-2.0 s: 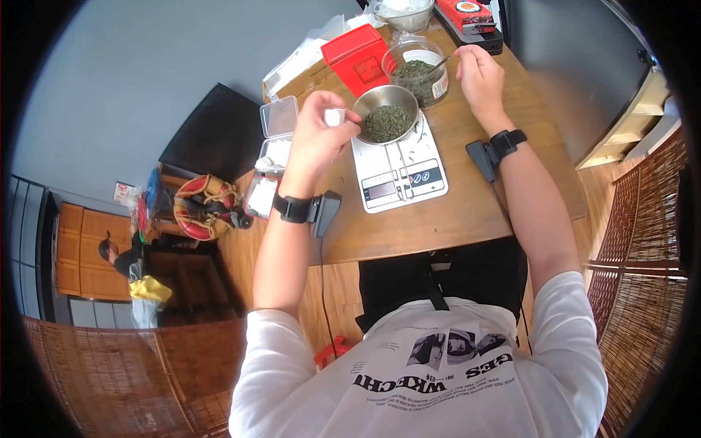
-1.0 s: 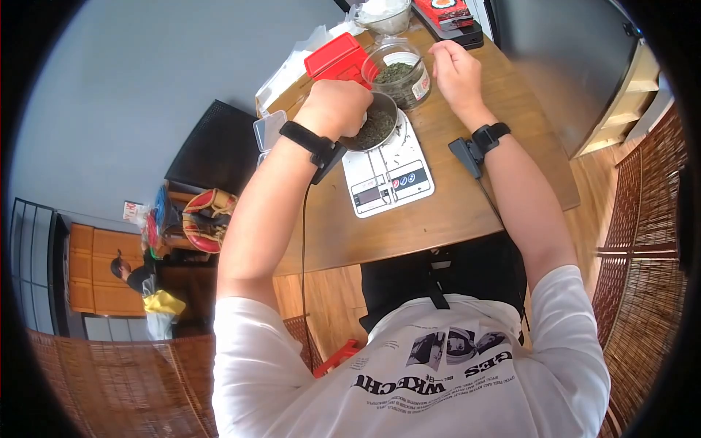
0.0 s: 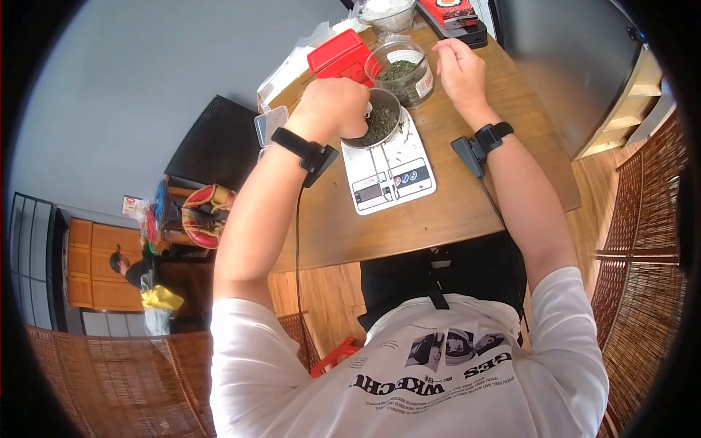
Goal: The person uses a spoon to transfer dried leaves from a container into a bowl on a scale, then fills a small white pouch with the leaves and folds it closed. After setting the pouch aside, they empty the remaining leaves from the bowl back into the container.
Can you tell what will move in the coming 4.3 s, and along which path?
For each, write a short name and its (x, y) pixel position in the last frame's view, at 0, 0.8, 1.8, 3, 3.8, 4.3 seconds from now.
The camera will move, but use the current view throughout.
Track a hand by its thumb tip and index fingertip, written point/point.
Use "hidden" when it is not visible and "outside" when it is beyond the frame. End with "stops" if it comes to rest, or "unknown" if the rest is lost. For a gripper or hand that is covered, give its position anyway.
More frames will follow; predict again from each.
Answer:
small white pouch: (368, 109) (356, 117) (271, 129) (259, 202) stops
left hand: (352, 117)/(347, 113) (342, 123)/(345, 112) (285, 121)/(288, 126) (247, 204)/(244, 201) (266, 170)/(263, 166) (274, 164)/(268, 161)

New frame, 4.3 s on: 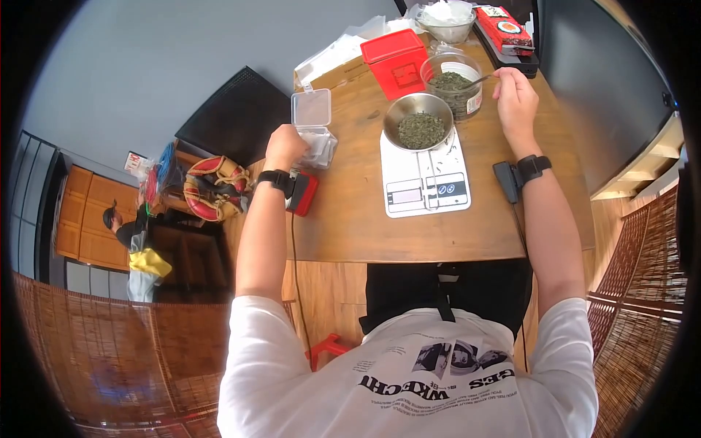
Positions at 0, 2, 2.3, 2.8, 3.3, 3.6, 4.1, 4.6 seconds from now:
small white pouch: hidden (346, 183) (350, 190) (351, 210) (355, 221) stops
left hand: (303, 146)/(297, 143) (335, 185)/(334, 186) (340, 191)/(338, 194) (335, 206)/(337, 204) (343, 221)/(354, 223) (351, 229)/(363, 232) (360, 236)/(370, 234) (341, 232)/(347, 234)

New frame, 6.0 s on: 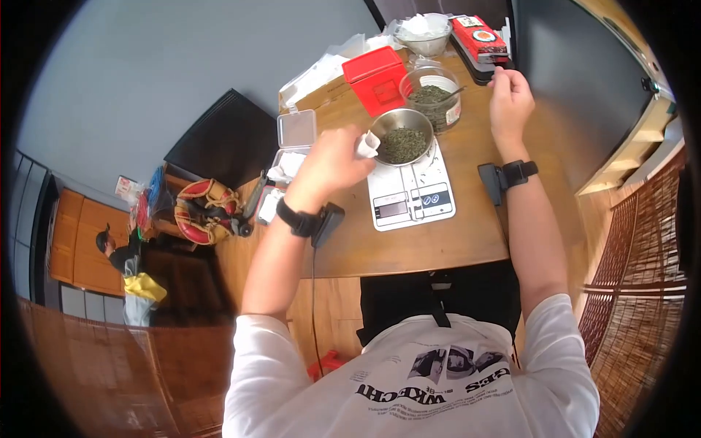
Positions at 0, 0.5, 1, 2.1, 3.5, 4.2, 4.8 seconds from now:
small white pouch: (367, 145) (390, 131) (396, 128) (396, 130) (269, 205) (277, 201) (278, 207)
left hand: (365, 159)/(362, 146) (367, 130)/(372, 127) (377, 117)/(380, 116) (375, 136)/(372, 126) (265, 202)/(259, 195) (277, 208)/(272, 201) (286, 193)/(282, 187)
right hand: (496, 69)/(493, 74) (487, 76)/(487, 82) (485, 77)/(484, 83) (488, 75)/(485, 80) (486, 79)/(482, 87) (451, 90)/(459, 93) (457, 86)/(470, 79)

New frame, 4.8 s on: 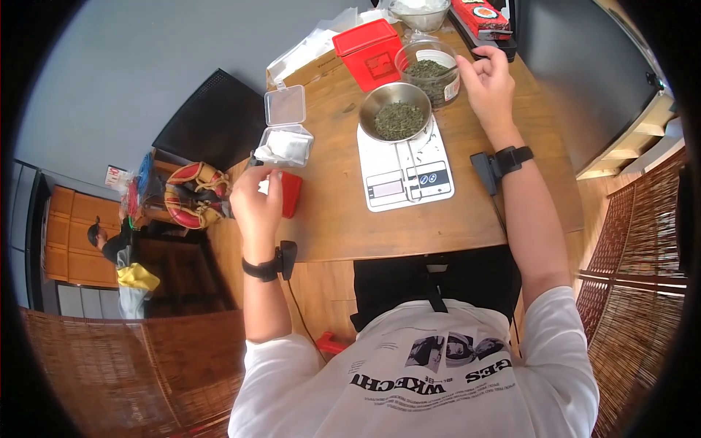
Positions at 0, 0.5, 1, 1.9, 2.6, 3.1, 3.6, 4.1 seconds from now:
small white pouch: hidden hidden hidden (378, 114) (399, 84) (397, 89) (396, 93) (392, 93)
left hand: (273, 173)/(268, 167) (281, 149)/(276, 141) (270, 142)/(272, 137) (364, 95)/(359, 96) (378, 95)/(374, 84) (378, 99)/(372, 91) (377, 105)/(374, 101) (372, 100)/(372, 99)
right hand: (458, 60)/(472, 53) (409, 128)/(449, 144) (403, 148)/(440, 164) (379, 137)/(386, 91) (411, 94)/(409, 72) (410, 101)/(407, 80) stops

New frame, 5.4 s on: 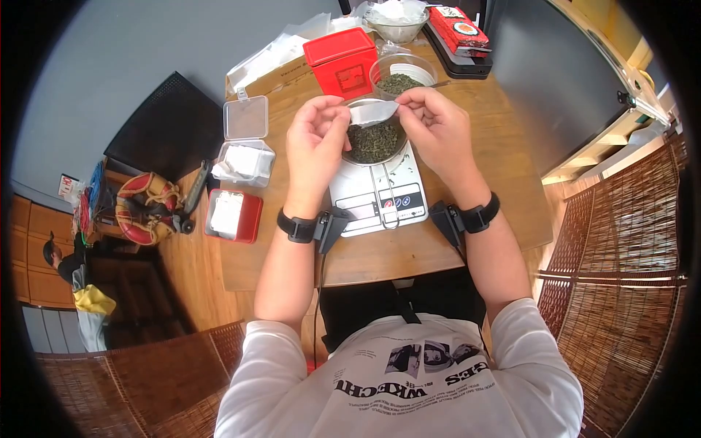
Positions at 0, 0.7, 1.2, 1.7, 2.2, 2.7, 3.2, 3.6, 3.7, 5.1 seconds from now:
small white pouch: (372, 113) (371, 118) (372, 119) (372, 122) (376, 110) (371, 122) (320, 125) (225, 220) (225, 222) (252, 218)
left hand: (347, 115)/(345, 104) (360, 124)/(359, 126) (356, 119)/(360, 125) (356, 119)/(361, 119) (356, 122)/(358, 111) (358, 128)/(361, 117) (311, 130)/(316, 118) (218, 220)/(216, 210) (223, 222)/(220, 214) (243, 167)/(234, 165)
right hand: (401, 110)/(401, 100) (397, 111)/(395, 99) (396, 110)/(393, 103) (389, 120)/(392, 110) (386, 124)/(390, 115) (394, 119)/(390, 114) (393, 119)/(395, 100) (397, 116)/(398, 101) (398, 116)/(399, 102) (408, 113)/(409, 103)

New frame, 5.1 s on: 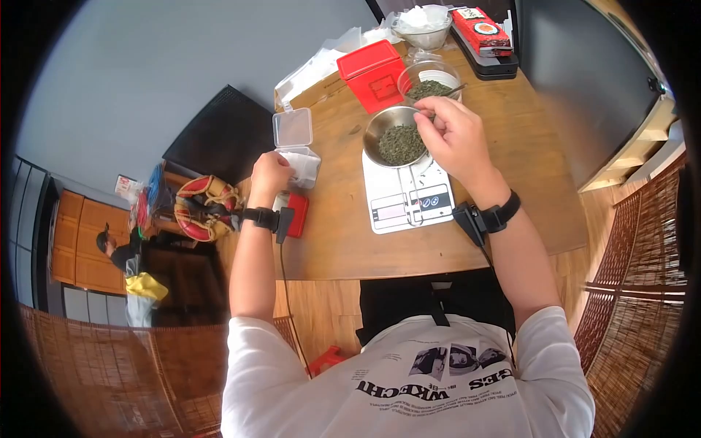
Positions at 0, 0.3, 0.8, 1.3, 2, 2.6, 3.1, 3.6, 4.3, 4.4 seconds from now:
small white pouch: hidden hidden hidden (313, 126) (402, 114) (402, 112) (402, 112) (402, 117) (385, 115) (386, 114)
left hand: (291, 170)/(284, 169) (293, 171)/(285, 168) (291, 168)/(285, 167) (294, 128)/(294, 131) (382, 119)/(381, 119) (380, 125)/(381, 124) (379, 124)/(381, 124) (395, 135)/(389, 113) (375, 124)/(373, 114) (373, 124)/(371, 114)
right hand: (421, 117)/(422, 108) (421, 117)/(422, 107) (421, 118)/(421, 109) (410, 132)/(413, 109) (411, 127)/(415, 98) (414, 119)/(420, 91) (411, 127)/(408, 94) (409, 124)/(407, 95) (413, 123)/(409, 99) (413, 125)/(410, 104)

